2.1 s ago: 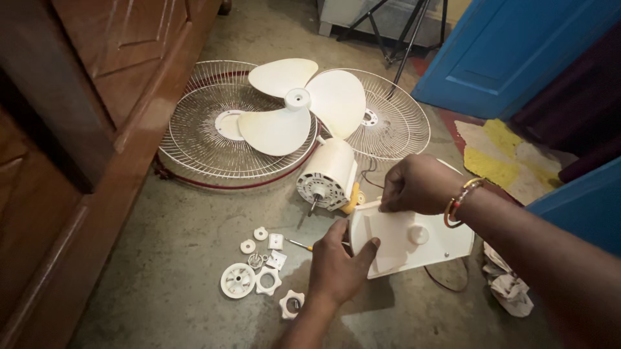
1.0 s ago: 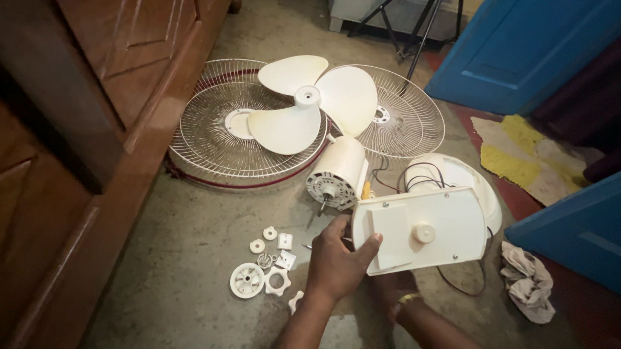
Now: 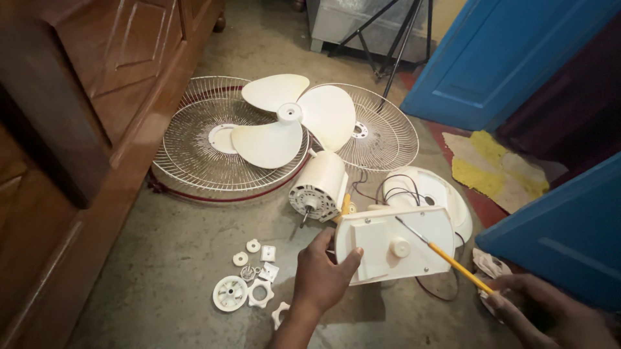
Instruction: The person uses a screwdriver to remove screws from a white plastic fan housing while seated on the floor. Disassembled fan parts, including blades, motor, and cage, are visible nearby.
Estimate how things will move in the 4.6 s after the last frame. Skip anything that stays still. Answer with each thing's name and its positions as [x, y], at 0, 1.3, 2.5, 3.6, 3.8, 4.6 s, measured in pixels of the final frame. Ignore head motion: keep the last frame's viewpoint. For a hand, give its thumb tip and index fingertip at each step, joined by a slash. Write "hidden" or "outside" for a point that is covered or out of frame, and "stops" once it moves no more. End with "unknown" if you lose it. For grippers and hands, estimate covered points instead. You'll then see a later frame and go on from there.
white plastic fan stand housing: [396, 244] [379, 251] [417, 257] stops
yellow screwdriver with green handle: [456, 265] [384, 229] [339, 250] [304, 213] [315, 228] [398, 251]
left hand: [359, 251]/[346, 244] [343, 276]/[333, 258] [318, 227]/[335, 246] [281, 158]/[300, 172] [331, 181]/[334, 196] [390, 256]/[385, 249]
right hand: [493, 298]/[495, 291] [390, 261]/[383, 255] [356, 291]/[350, 289] [399, 290]/[391, 311] [431, 249]/[424, 248] [421, 256]/[418, 240]

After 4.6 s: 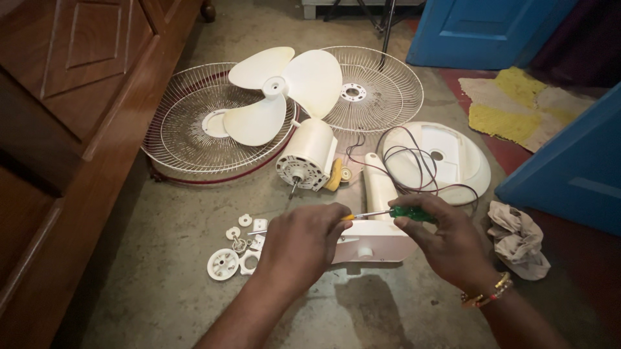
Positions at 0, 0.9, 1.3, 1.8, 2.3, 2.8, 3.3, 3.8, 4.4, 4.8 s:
white plastic fan stand housing: [374, 231] [374, 231] [374, 231] [381, 238] [379, 217] [381, 214] [397, 199] [406, 192] [412, 201] [414, 201]
yellow screwdriver with green handle: [347, 217] [365, 227] [361, 235] [391, 261] [402, 240] [405, 236] [440, 241] [450, 238] [445, 244] [440, 246]
left hand: [347, 223]/[347, 217] [362, 233]/[353, 236] [355, 241]/[347, 242] [348, 261]/[335, 221] [349, 225]/[329, 204] [357, 225]/[333, 204] [382, 228]/[361, 214] [392, 219]/[368, 202] [381, 216]/[374, 203] [378, 213]/[375, 203]
right hand: [396, 221]/[394, 204] [383, 236]/[388, 222] [379, 247]/[381, 231] [401, 288]/[397, 286] [414, 270]/[426, 257] [422, 267]/[425, 247] [455, 267]/[458, 264] [472, 262]/[471, 249] [464, 261]/[461, 254] [460, 260]/[456, 254]

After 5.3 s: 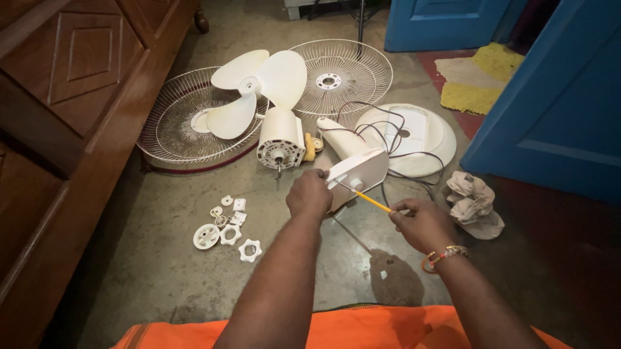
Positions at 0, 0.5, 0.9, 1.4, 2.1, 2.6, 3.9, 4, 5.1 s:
yellow screwdriver with green handle: [379, 206] [379, 206] [378, 205] [378, 205] [367, 212] [367, 212] [369, 209] [367, 211] [357, 217]
left hand: [324, 185]/[326, 174] [323, 184]/[326, 174] [322, 185]/[326, 174] [322, 185]/[325, 174] [323, 183]/[326, 175] [321, 186]/[325, 174] [320, 182]/[325, 174] [322, 182]/[326, 175] [317, 190]/[311, 185]
right hand: [391, 216]/[392, 214] [390, 215]/[391, 214] [390, 214]/[391, 213] [391, 214]/[392, 213] [378, 225]/[384, 238] [376, 232]/[391, 233] [378, 229]/[401, 229] [377, 231]/[398, 237] [364, 231]/[376, 239]

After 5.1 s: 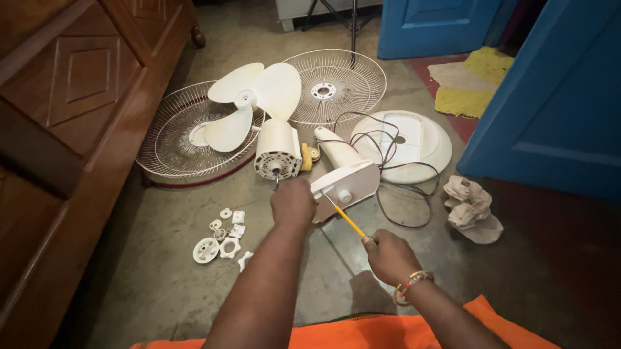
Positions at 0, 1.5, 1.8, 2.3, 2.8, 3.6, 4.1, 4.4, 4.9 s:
yellow screwdriver with green handle: [353, 225] [350, 224] [355, 218] [350, 223] [353, 223] [396, 221] [391, 224] stops
right hand: [361, 240]/[373, 247] [354, 238]/[368, 242] [366, 234]/[377, 236] [360, 235]/[361, 250] [360, 232]/[365, 248] [404, 232]/[409, 232] [400, 238]/[404, 237] stops

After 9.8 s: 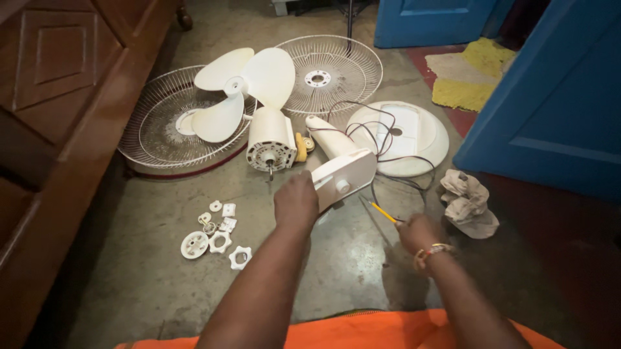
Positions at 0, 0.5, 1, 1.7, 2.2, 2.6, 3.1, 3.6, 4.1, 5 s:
yellow screwdriver with green handle: [387, 215] [394, 165] [328, 195] [321, 208] [320, 210] [342, 195] [365, 193] [376, 188] [402, 172] [392, 174]
white star-shaped plastic nut: [241, 258] [241, 258] [243, 262] [225, 270] stops
small metal screw: hidden hidden hidden [244, 260] [281, 243] [309, 230] [339, 205] [347, 201] hidden hidden
left hand: [306, 185]/[308, 186] [238, 236]/[236, 229] [247, 265]/[240, 251] [234, 275]/[224, 257] [239, 260]/[241, 261] [310, 233]/[309, 234] [341, 206]/[340, 205] [347, 204]/[344, 199] [337, 163]/[330, 159] [342, 152]/[337, 148]
right hand: [396, 223]/[406, 229] [401, 185]/[397, 188] [341, 212]/[342, 212] [333, 224]/[334, 220] [331, 225]/[334, 223] [325, 223]/[329, 225] [348, 207]/[343, 208] [354, 201]/[349, 201] [378, 179]/[379, 179] [365, 174]/[369, 171]

